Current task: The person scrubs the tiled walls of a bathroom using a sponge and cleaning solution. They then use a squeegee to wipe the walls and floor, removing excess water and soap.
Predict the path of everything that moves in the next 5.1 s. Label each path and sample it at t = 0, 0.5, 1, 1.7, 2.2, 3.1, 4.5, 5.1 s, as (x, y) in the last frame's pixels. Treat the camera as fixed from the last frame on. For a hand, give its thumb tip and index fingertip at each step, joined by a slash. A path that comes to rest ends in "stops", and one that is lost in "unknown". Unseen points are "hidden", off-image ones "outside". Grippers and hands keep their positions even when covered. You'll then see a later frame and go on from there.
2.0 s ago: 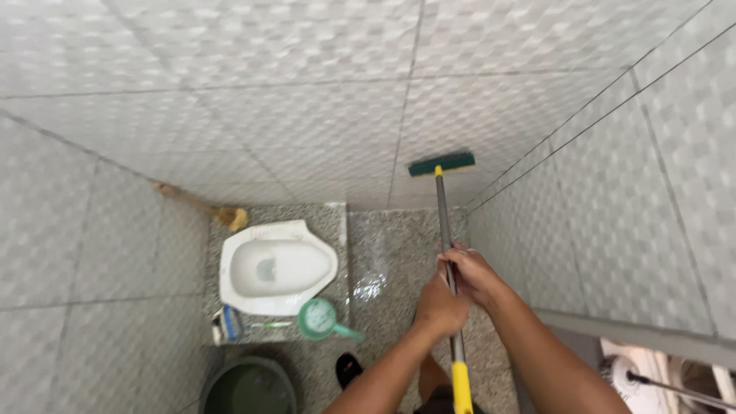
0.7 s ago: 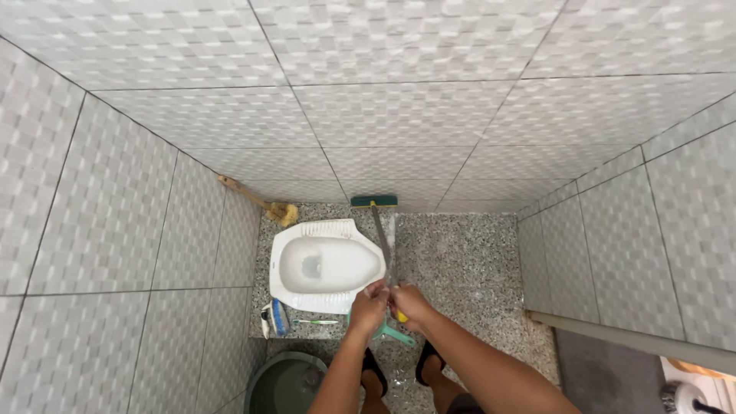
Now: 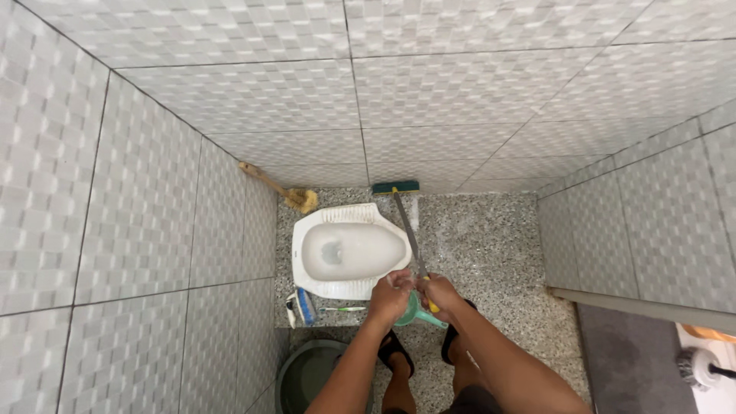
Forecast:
long-handled green scrub brush with yellow grip: (409, 236) (409, 236) (424, 228) (415, 225) (414, 233) (454, 231) (486, 224) (485, 220)
left hand: (411, 282)/(408, 274) (407, 279)/(406, 269) (414, 268)/(412, 259) (406, 264)/(408, 258) (424, 277)/(415, 270) (468, 268)/(457, 258) (505, 260)/(496, 255) (490, 256)/(483, 252)
right hand: (415, 282)/(416, 280) (419, 281)/(419, 280) (448, 297)/(443, 291) (428, 289)/(426, 283) (418, 276)/(413, 276) (467, 282)/(461, 281) (496, 265)/(489, 265) (498, 262)/(496, 264)

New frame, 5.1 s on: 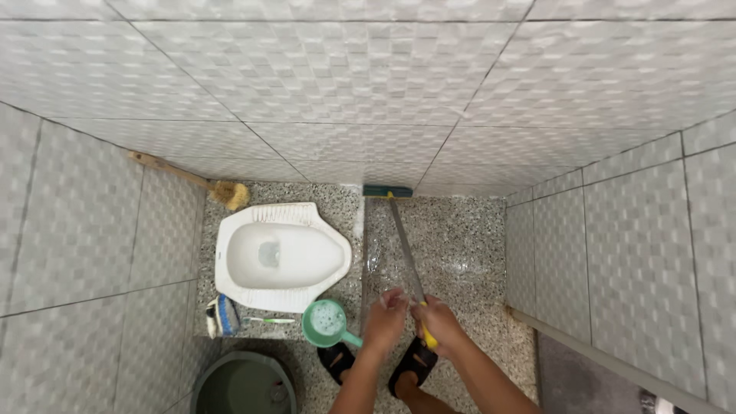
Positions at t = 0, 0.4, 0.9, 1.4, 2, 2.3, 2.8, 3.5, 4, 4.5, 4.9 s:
long-handled green scrub brush with yellow grip: (406, 251) (399, 247) (401, 251) (382, 267) (287, 276) (295, 271) (310, 270) (330, 290) (380, 280) (434, 311) (412, 288)
left hand: (402, 299)/(398, 291) (393, 315)/(389, 307) (392, 313)/(390, 304) (394, 311)/(391, 302) (291, 338)/(290, 328) (282, 346)/(283, 335) (293, 342)/(295, 338) (300, 387)/(305, 364) (354, 406)/(361, 387) outside (398, 299)/(414, 309)
right hand: (412, 306)/(412, 307) (402, 295)/(402, 291) (400, 294)/(402, 293) (381, 342)/(379, 325) (338, 314)/(337, 314) (331, 299)/(331, 299) (327, 303)/(329, 306) (421, 207)/(413, 191) (352, 379)/(339, 383) (418, 375)/(406, 341) (425, 404)/(411, 373)

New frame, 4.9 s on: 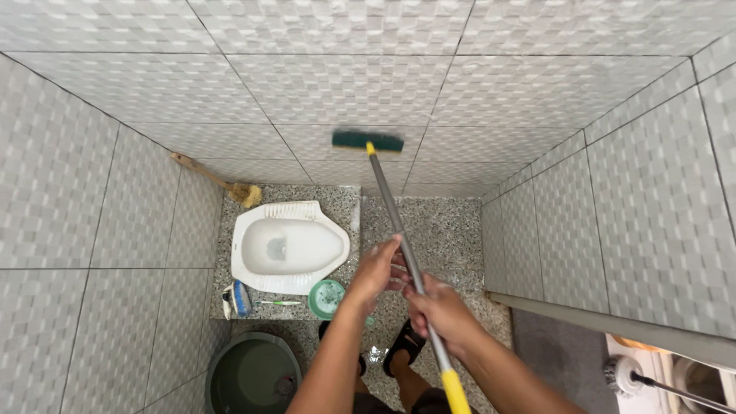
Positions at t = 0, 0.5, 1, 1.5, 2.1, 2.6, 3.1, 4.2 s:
long-handled green scrub brush with yellow grip: (401, 233) (423, 224) (412, 230) (407, 221) (404, 217) (399, 225) (396, 224) (402, 216)
left hand: (393, 239)/(403, 249) (424, 224)/(432, 227) (411, 249)/(416, 247) (414, 232)/(420, 236) (413, 222)/(413, 224) (405, 250)/(403, 250) (410, 247)/(409, 248) (395, 244)/(397, 241)
right hand: (410, 295)/(402, 285) (439, 293)/(430, 276) (411, 256)/(410, 258) (409, 256)/(409, 255) (422, 284)/(420, 276) (406, 260)/(405, 259) (401, 265)/(399, 262) (410, 257)/(409, 255)

